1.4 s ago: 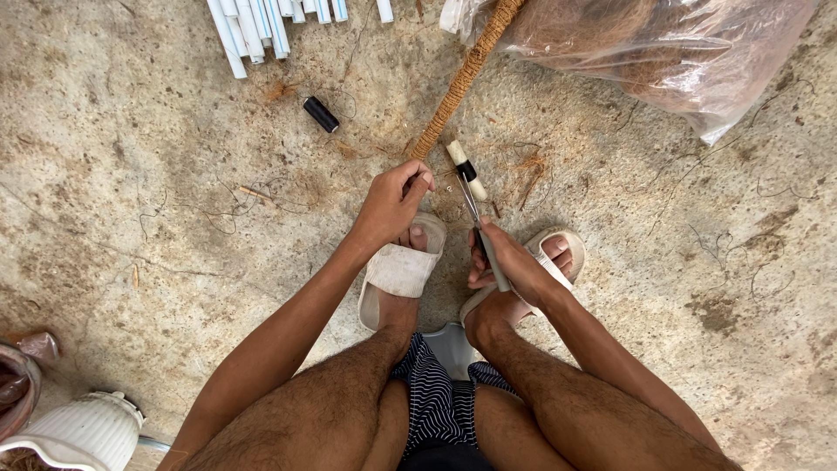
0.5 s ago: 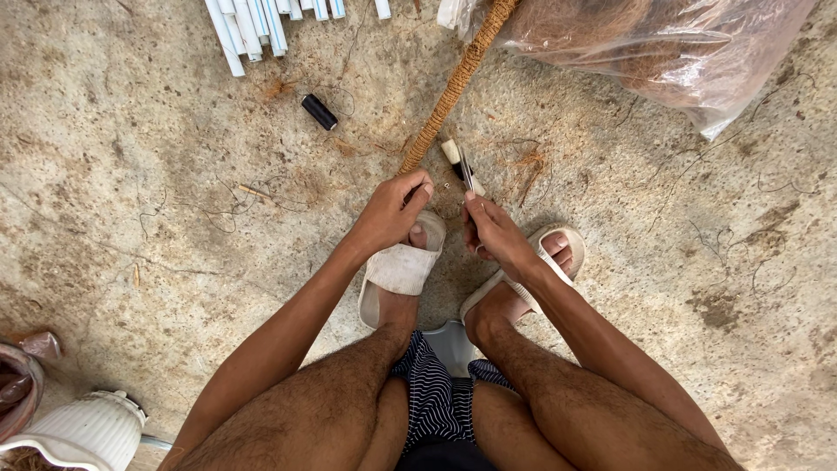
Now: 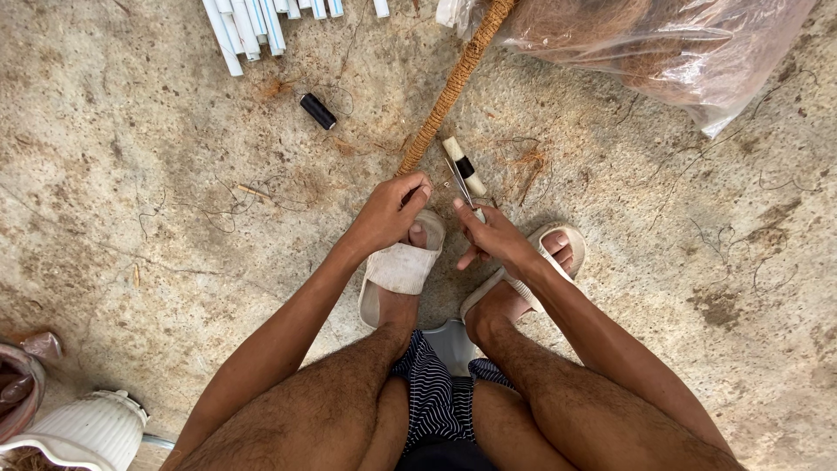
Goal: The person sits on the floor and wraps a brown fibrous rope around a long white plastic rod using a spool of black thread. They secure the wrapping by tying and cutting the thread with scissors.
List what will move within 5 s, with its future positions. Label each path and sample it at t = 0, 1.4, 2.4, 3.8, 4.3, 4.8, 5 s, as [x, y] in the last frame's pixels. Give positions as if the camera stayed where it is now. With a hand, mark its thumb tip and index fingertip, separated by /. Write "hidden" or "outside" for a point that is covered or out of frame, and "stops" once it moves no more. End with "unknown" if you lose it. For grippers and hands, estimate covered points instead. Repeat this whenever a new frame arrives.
white rod wrapped in brown fibre: [456, 81] [463, 78] [485, 72] hidden hidden hidden hidden
scissors with a white handle: [471, 203] [575, 166] stops
left hand: [429, 190]/[426, 203] [415, 183]/[416, 196] [414, 194]/[403, 188] unknown
right hand: [460, 203]/[462, 231] [491, 186]/[501, 156] [429, 180]/[440, 203] unknown

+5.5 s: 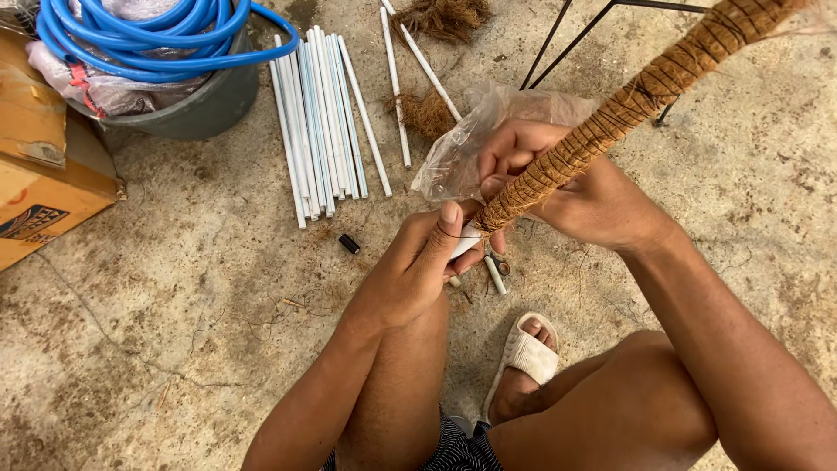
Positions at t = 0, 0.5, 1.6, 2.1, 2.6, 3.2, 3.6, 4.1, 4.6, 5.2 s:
white rod wrapped in brown fibre: [628, 107] [635, 149] [505, 91] [510, 95] [621, 125] [628, 152] [634, 167] [635, 167] [646, 181] [656, 195]
left hand: [448, 208]/[497, 253] [455, 210]/[495, 256] [423, 172]/[473, 207] [426, 173]/[477, 211] [450, 196]/[493, 241] [450, 195]/[501, 240] [463, 199]/[502, 255] [460, 197]/[496, 253] [480, 213]/[502, 257] [493, 232]/[497, 262]
right hand: [496, 194]/[483, 180] [505, 212]/[486, 199] [545, 158]/[542, 165] [524, 159]/[518, 170] [478, 189]/[471, 185] [497, 216]/[479, 199] [502, 220]/[481, 202] [497, 204]/[485, 202] [503, 215]/[491, 209] [507, 226]/[489, 222]

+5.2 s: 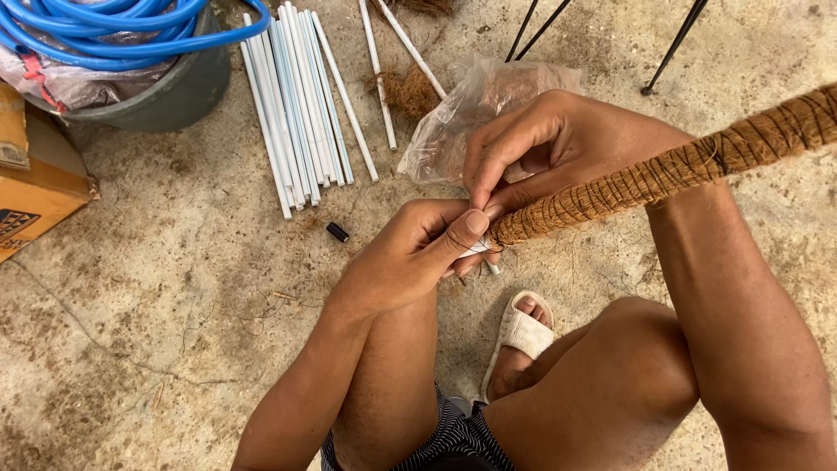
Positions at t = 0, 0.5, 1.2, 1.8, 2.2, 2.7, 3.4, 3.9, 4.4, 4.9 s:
white rod wrapped in brown fibre: [657, 177] [654, 171] [653, 168] [650, 162] [643, 129] [467, 63] [376, 54] [378, 54] [385, 51] [394, 53]
left hand: [483, 222]/[488, 252] [476, 214]/[480, 261] [482, 214]/[498, 244] [483, 213]/[494, 251] [476, 209]/[482, 245] [415, 164]/[448, 194] [368, 151]/[406, 180] [372, 149]/[409, 180] [411, 159]/[423, 143] [414, 158]/[414, 137]
right hand: [498, 215]/[478, 211] [495, 221]/[478, 210] [489, 223]/[480, 219] [491, 220]/[482, 217] [488, 189]/[483, 203] [516, 115]/[514, 117] [402, 181]/[405, 166] [413, 162]/[411, 168] [441, 145]/[443, 148] [454, 152]/[455, 150]

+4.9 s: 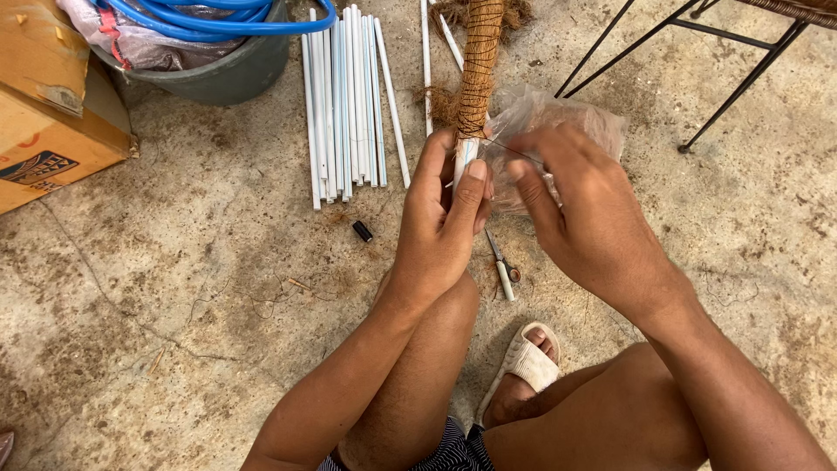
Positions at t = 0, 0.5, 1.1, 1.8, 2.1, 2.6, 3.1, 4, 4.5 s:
white rod wrapped in brown fibre: [479, 65] [515, 69] [504, 71] [474, 75] [459, 81] [490, 76] [508, 79] [519, 89] [467, 85]
left hand: [479, 168]/[479, 148] [501, 179]/[499, 145] [492, 173]/[511, 155] [457, 165]/[489, 145] [454, 173]/[493, 182] [466, 155]/[486, 147] [494, 161]/[491, 160] [493, 177]/[489, 181] [466, 163]/[471, 153]
right hand: [524, 168]/[524, 166] [558, 167]/[579, 218] [577, 140]/[600, 193] [560, 159]/[597, 212] [530, 189]/[569, 238] [506, 218]/[560, 263] [505, 229]/[556, 275] [489, 232]/[498, 227] [519, 205]/[513, 223]

